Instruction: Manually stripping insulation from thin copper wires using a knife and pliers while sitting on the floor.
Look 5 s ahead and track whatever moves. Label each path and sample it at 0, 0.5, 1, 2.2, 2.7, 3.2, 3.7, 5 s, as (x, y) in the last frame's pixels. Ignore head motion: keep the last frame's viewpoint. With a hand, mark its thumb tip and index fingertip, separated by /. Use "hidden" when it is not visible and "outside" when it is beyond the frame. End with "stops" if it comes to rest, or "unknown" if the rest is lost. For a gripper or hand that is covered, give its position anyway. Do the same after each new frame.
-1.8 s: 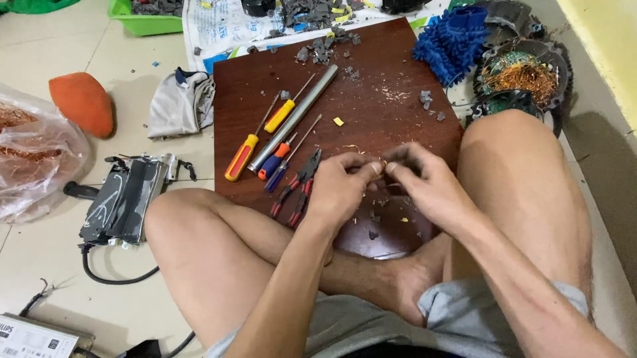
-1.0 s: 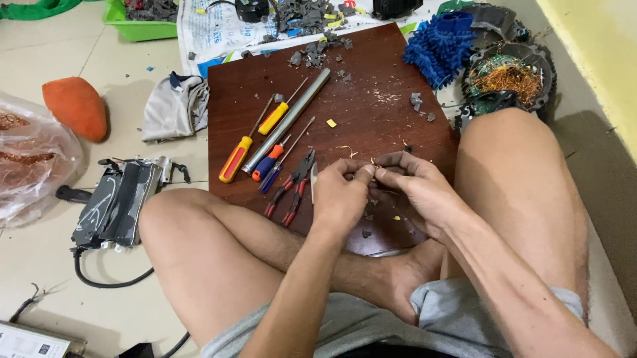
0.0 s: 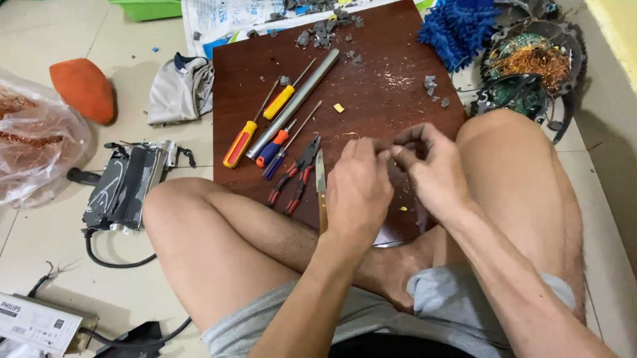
tangled copper wire bundle: (390, 151) (375, 163) (371, 168) (350, 171) (346, 172) (360, 166) (362, 173) (361, 166)
left hand: (383, 155)/(380, 152) (367, 156)/(373, 165) (364, 162)/(365, 165) (340, 167)/(336, 165) (359, 174)/(357, 171) (363, 170)/(366, 166) (356, 173)/(364, 168) (354, 171)/(359, 177)
right hand: (394, 149)/(396, 138) (381, 155)/(382, 143) (367, 161)/(367, 165) (359, 178)/(358, 164) (363, 174)/(362, 169) (376, 162)/(372, 159) (370, 173)/(368, 169) (392, 146)/(386, 154)

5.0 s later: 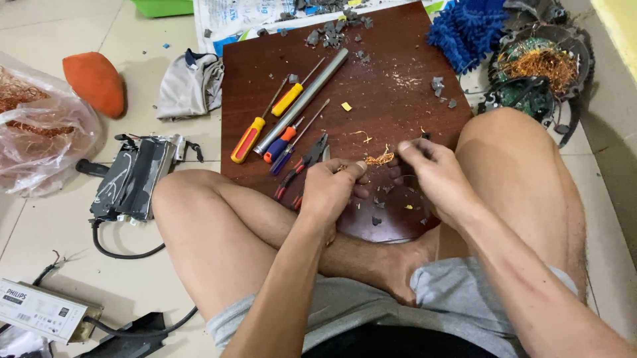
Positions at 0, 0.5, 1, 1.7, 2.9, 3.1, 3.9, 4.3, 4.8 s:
tangled copper wire bundle: (370, 161) (353, 158) (365, 163) (365, 160) (368, 175) (365, 164) (364, 166) (368, 168) (375, 172)
left hand: (364, 165)/(368, 172) (339, 165)/(341, 173) (363, 168)/(363, 169) (362, 156)/(364, 162) (370, 160)/(368, 161) (359, 154)/(357, 153) (368, 174)/(365, 164) (364, 170)/(368, 160) (362, 181)/(369, 173)
right hand: (401, 142)/(395, 151) (439, 122)/(428, 136) (376, 168)/(374, 159) (377, 164)/(374, 159) (389, 154)/(382, 160) (397, 149)/(389, 157) (377, 170)/(373, 163) (373, 170)/(373, 165) (380, 176)/(377, 175)

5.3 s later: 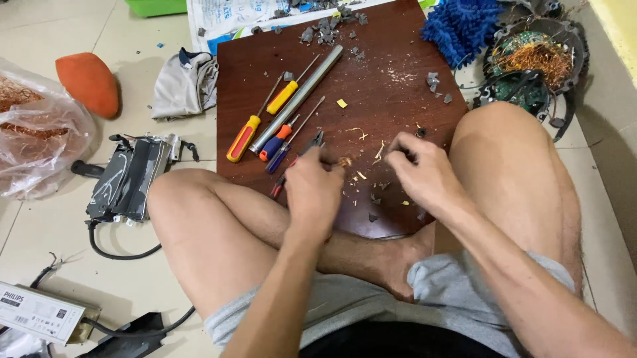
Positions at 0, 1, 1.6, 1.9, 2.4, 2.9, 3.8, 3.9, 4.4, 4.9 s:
tangled copper wire bundle: (344, 162) (402, 109) hidden hidden hidden hidden hidden hidden hidden hidden
small black coil with yellow tape: (421, 132) hidden hidden (392, 120) (381, 145) (370, 165) (373, 161) (374, 157) (359, 157) (405, 139)
wooden-handled knife: (323, 153) (323, 153) (323, 153) (322, 177) (353, 190) stops
left hand: (334, 168)/(336, 164) (334, 160)/(339, 168) (340, 190)/(333, 190) (337, 192)/(330, 190) (378, 144)/(372, 148) (372, 173)/(367, 158) (384, 173)/(368, 159) (385, 170)/(369, 156) (346, 135)/(360, 162) (337, 174)/(331, 175)
right hand: (389, 158)/(382, 159) (431, 102)/(429, 110) (417, 138)/(414, 120) (395, 118)/(397, 105) (382, 146)/(388, 133) (379, 161)/(375, 154) (385, 157)/(376, 167) (384, 155)/(376, 162) (365, 157)/(362, 144) (400, 141)/(407, 132)

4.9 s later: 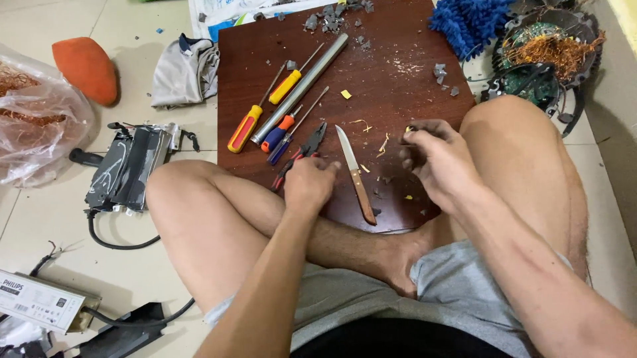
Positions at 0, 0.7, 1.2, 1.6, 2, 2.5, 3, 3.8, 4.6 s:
small black coil with yellow tape: (409, 132) (391, 134) (390, 142) (385, 142) (388, 141) (386, 144) (381, 147) stops
wooden-handled knife: (355, 174) (358, 183) (360, 190) (352, 208) (356, 215) (354, 235) (349, 238) stops
left hand: (338, 167)/(332, 168) (364, 151)/(365, 172) (368, 159)/(377, 158) (367, 171)/(370, 162) (369, 164)/(380, 172) (377, 161)/(389, 175) stops
right hand: (405, 135)/(412, 125) (394, 134)/(394, 128) (386, 137)/(384, 131) (386, 139)/(391, 138) (386, 140)/(390, 135) (386, 144)/(383, 136) (381, 151)/(380, 142) (381, 154)/(377, 146) (381, 152)/(375, 144)

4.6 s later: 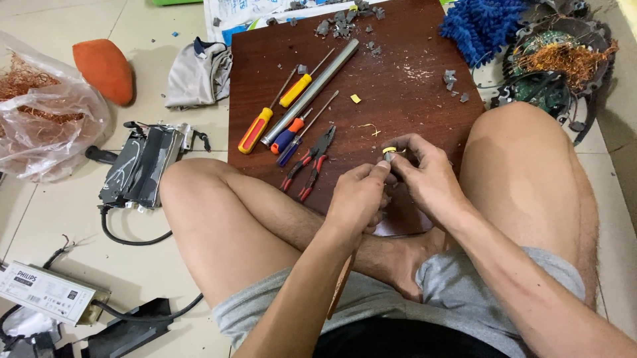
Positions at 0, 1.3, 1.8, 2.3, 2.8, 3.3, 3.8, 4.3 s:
small black coil with yellow tape: (389, 152) (388, 158) (390, 160) (394, 161) (394, 160) (393, 163) stops
wooden-handled knife: (358, 239) (379, 165) (366, 257) (369, 258) (369, 243) stops
left hand: (383, 165)/(393, 179) (377, 172)/(377, 175) (386, 172)/(378, 178) (390, 175)/(383, 177) (397, 178)/(399, 190) (395, 179)/(395, 186) (391, 182)/(391, 184) (395, 183)/(404, 200)
right hand: (390, 155)/(384, 147) (391, 143)/(391, 158) (394, 152)/(393, 163) (400, 150)/(398, 157) (400, 145)/(391, 153) (400, 146)/(388, 154) (399, 144)/(383, 155) (401, 150)/(390, 159)

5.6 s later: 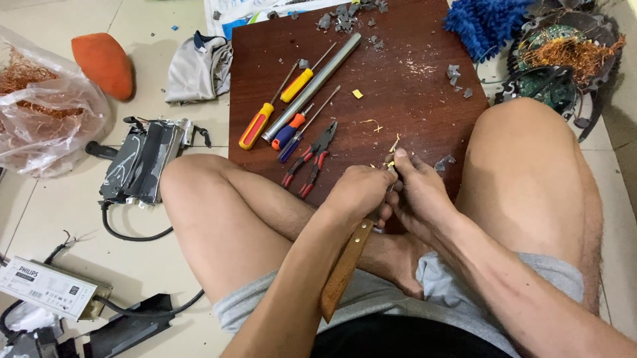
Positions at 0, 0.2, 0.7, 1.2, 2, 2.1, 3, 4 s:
small black coil with yellow tape: (392, 166) (392, 165) (405, 153) (400, 156) (402, 152) (397, 152) (390, 147) (398, 147)
wooden-handled knife: (362, 231) (361, 229) (392, 163) (391, 151) (408, 162) (410, 164) (349, 211) (346, 206)
left hand: (395, 175)/(398, 190) (392, 175)/(396, 187) (392, 170)/(394, 176) (389, 155)/(394, 162) (387, 159)/(396, 146) (383, 157)/(394, 145) (393, 152)/(386, 146) (362, 147)/(361, 145)
right hand: (399, 149)/(387, 160) (395, 144)/(385, 156) (411, 151)/(404, 156) (402, 159)/(404, 160) (406, 139)/(402, 152) (403, 136)/(402, 151) (399, 143)/(394, 141) (402, 141)/(399, 139)

